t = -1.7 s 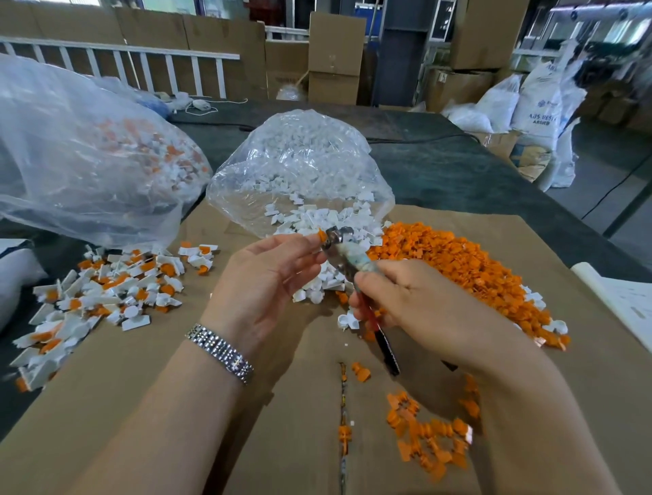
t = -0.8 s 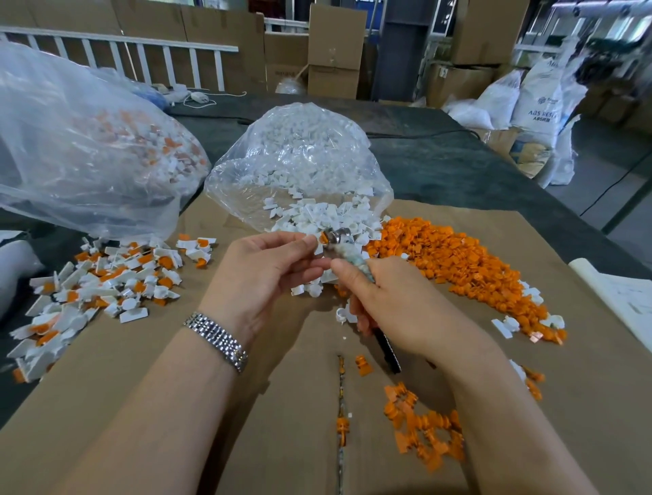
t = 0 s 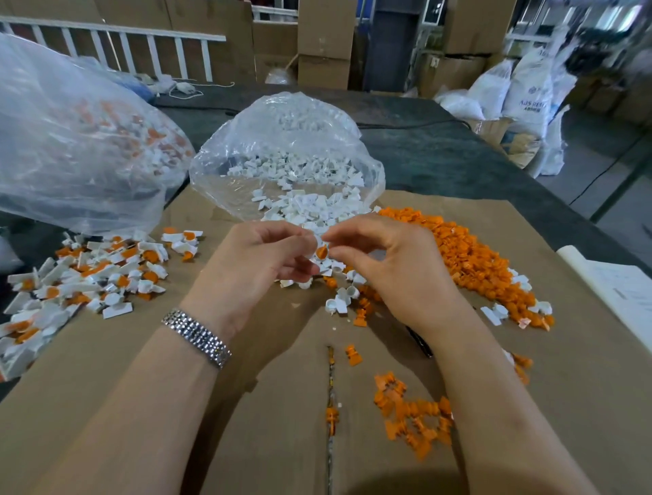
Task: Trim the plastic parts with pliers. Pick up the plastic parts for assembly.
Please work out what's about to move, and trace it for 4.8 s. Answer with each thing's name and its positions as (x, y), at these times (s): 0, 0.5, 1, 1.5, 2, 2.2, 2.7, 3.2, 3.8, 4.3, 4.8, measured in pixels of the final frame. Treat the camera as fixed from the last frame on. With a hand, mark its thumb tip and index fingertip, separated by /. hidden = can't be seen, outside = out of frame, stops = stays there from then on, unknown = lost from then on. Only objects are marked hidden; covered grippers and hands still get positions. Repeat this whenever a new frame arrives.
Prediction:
pliers with red and black handles: (419, 340) (419, 340) (419, 340) (419, 340) (419, 340) (419, 340) (419, 340) (419, 340) (419, 340) (419, 340) (406, 309)
white and orange plastic clip: (320, 250) (319, 259) (308, 264) hidden hidden hidden hidden hidden hidden hidden hidden
small white plastic part: hidden hidden hidden hidden (343, 300) (341, 285) (335, 252) (334, 248) (327, 233) (331, 234) (329, 239)
small orange plastic part: hidden hidden hidden hidden (354, 267) (356, 263) (346, 246) (345, 246) (339, 230) (343, 233) (337, 240)
left hand: (314, 244)/(318, 249) (320, 253)/(322, 258) (303, 250)/(310, 256) (219, 227)/(219, 223) (348, 313)/(334, 301) (339, 289)/(336, 285) (334, 260)/(345, 244) (333, 256)/(342, 244) (327, 242)/(343, 229) (323, 239)/(335, 240) (330, 246)/(329, 249)
right hand: (333, 254)/(325, 239) (325, 262)/(324, 256) (358, 253)/(349, 245) (345, 319)/(349, 303) (359, 267)/(350, 261) (358, 267)/(356, 256) (350, 251)/(350, 239) (351, 243)/(352, 239) (342, 254)/(346, 212) (336, 246)/(342, 228) (329, 251)/(341, 236)

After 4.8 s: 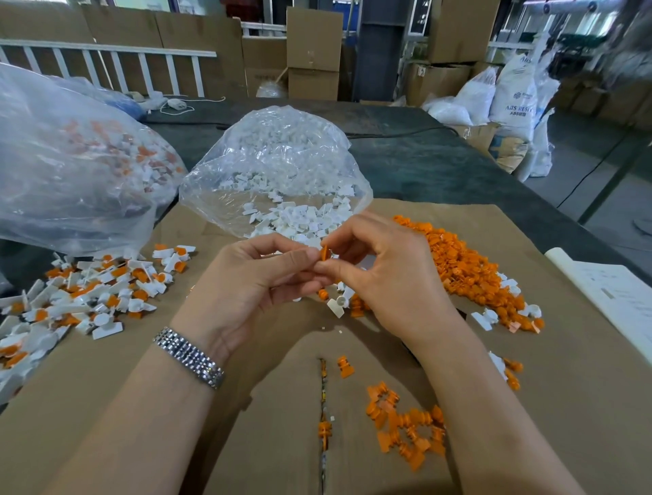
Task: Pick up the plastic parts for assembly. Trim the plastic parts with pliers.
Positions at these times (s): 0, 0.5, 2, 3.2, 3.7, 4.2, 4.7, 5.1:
pliers with red and black handles: (389, 306) (381, 292) (338, 280) (386, 267) (413, 335) stops
small white plastic part: (316, 253) (300, 238) (290, 243) hidden hidden hidden hidden hidden
small orange plastic part: (324, 253) (308, 238) (297, 243) hidden hidden hidden hidden hidden
small white plastic part: hidden hidden hidden hidden hidden (333, 296) (325, 288) (330, 282)
left hand: (316, 260)/(316, 262) (305, 243)/(308, 246) (293, 244)/(293, 251) (209, 243)/(198, 264) (327, 290)/(333, 281) (341, 300)/(335, 295) (319, 286)/(330, 278) (336, 296)/(343, 268)
right hand: (316, 264)/(328, 249) (347, 277)/(377, 253) (311, 275)/(336, 306) (368, 278)/(406, 266) (339, 312)/(341, 296) (355, 281)/(345, 272) (332, 275)/(327, 270) (342, 273)/(338, 268)

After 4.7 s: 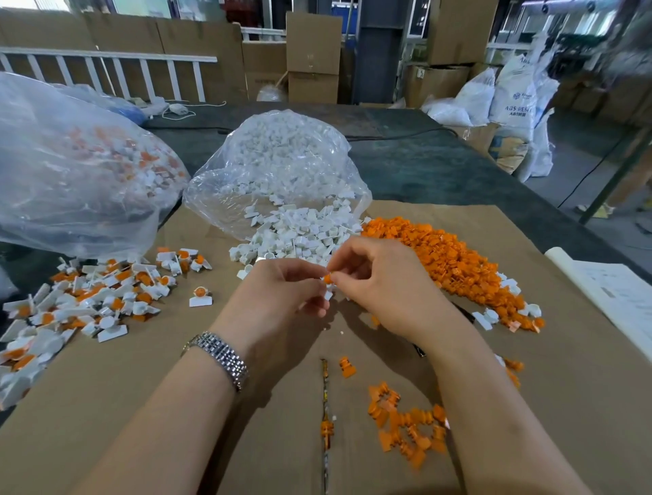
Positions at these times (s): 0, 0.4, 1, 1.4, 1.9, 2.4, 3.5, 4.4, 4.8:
small white plastic part: (326, 289) (331, 283) (332, 268) (331, 275) (315, 252) (314, 254) (314, 251) (312, 252) (308, 250)
small orange plastic part: (328, 278) (337, 276) (339, 264) (340, 270) (328, 251) (326, 249) (326, 247) (323, 253) (321, 255)
left hand: (320, 287)/(331, 279) (336, 297)/(344, 269) (325, 271)/(331, 259) (325, 277)/(332, 272) (313, 261)/(338, 256) (312, 258)/(331, 247) (311, 257)/(320, 247) (320, 261)/(321, 253) (315, 261)/(314, 257)
right hand: (333, 276)/(328, 272) (343, 275)/(338, 269) (343, 260)/(343, 255) (345, 270)/(346, 265) (335, 268)/(330, 233) (329, 263)/(324, 243) (328, 262)/(328, 240) (324, 263)/(323, 244) (325, 266)/(327, 239)

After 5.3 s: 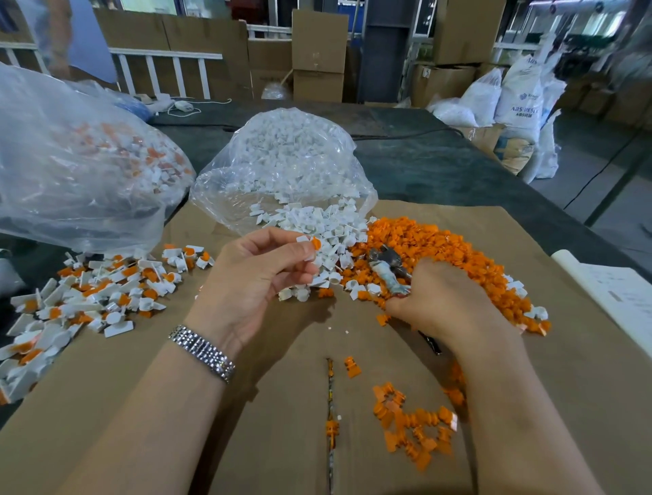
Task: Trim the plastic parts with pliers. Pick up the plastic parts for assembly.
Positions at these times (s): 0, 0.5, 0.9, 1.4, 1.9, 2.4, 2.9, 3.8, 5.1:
pliers with red and black handles: (394, 283) (353, 259) (341, 271) (346, 274) (378, 260) (469, 317) stops
small white plastic part: (305, 241) (291, 233) (292, 236) (294, 243) (300, 250) (319, 260) (325, 271) hidden hidden
small orange plastic part: (315, 243) (302, 232) (301, 236) (302, 241) (308, 244) (324, 255) hidden hidden hidden
left hand: (314, 250)/(307, 244) (302, 237)/(294, 232) (301, 240)/(294, 237) (301, 248)/(294, 246) (294, 242)/(302, 246) (317, 260)/(316, 258) (322, 269)/(319, 265) (292, 286)/(286, 283) (322, 256)/(335, 247)
right hand: (385, 299)/(421, 281) (342, 274)/(342, 291) (328, 280)/(342, 308) (327, 276)/(350, 310) (363, 269)/(389, 278) (324, 254)/(335, 255) (330, 265)/(330, 266) (354, 275)/(354, 274) (334, 249)/(336, 247)

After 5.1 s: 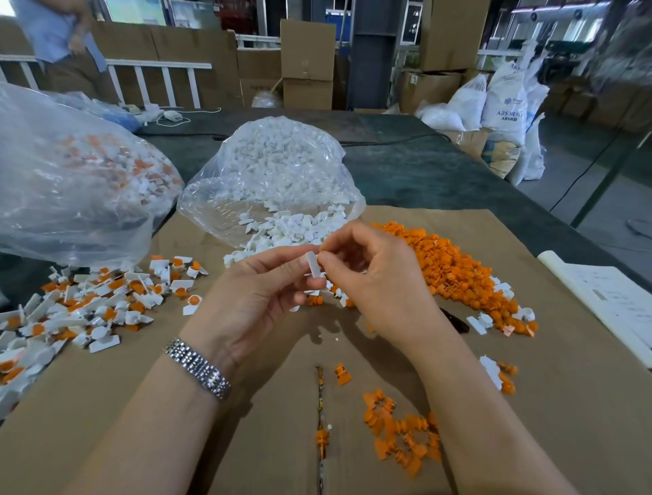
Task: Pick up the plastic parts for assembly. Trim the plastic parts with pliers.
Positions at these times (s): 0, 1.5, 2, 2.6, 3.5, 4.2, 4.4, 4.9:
pliers with red and black handles: (454, 320) (454, 320) (454, 320) (454, 320) (380, 291) (331, 283) (332, 282) (321, 279)
small white plastic part: (314, 264) (304, 254) (304, 256) (302, 260) (283, 249) stops
small orange plastic part: hidden (317, 250) (315, 258) (310, 261) (293, 250) (293, 245) (294, 247) (288, 245)
left hand: (309, 264)/(322, 255) (303, 261)/(316, 247) (305, 260)/(313, 254) (304, 263)/(308, 265) (291, 252)/(291, 252) (288, 244)/(291, 244) (288, 246)/(291, 246) (282, 250)/(281, 249)
right hand: (321, 256)/(323, 255) (319, 264)/(316, 239) (318, 266)/(315, 248) (314, 270)/(309, 258) (371, 305)/(402, 301) (315, 285)/(329, 321) (316, 285)/(332, 317) (296, 277)/(325, 309)

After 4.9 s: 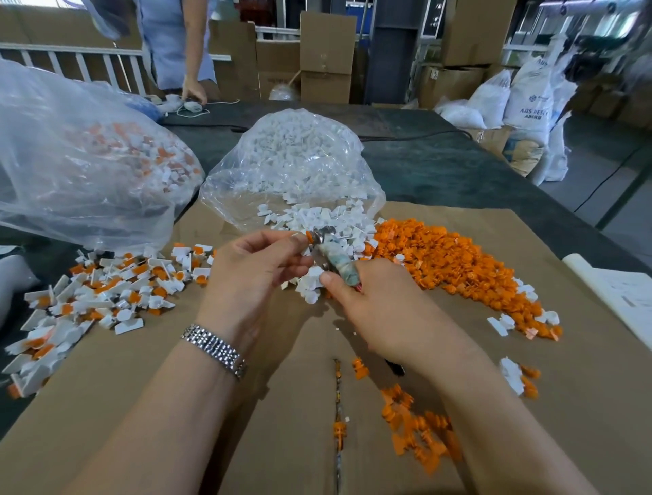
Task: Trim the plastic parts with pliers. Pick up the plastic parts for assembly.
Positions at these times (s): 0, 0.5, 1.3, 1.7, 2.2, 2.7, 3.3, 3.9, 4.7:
pliers with red and black handles: (346, 272) (396, 245) (498, 308) stops
small white plastic part: hidden hidden hidden hidden (323, 267) (334, 253) (331, 246) (335, 250) (329, 242)
left hand: (303, 241)/(303, 241) (296, 236)/(303, 237) (220, 235)/(227, 242) (328, 282)/(303, 286) (323, 263)/(319, 256) (328, 257)/(332, 249) (333, 267)/(338, 250) (339, 260)/(335, 242) (331, 259)/(336, 235)
right hand: (318, 269)/(346, 302) (377, 233)/(382, 274) (377, 270)/(379, 258) (366, 287)/(366, 284) (360, 252)/(361, 256) (358, 245)/(357, 240) (351, 250)/(346, 247) (348, 247)/(346, 249) (351, 252)/(342, 230)

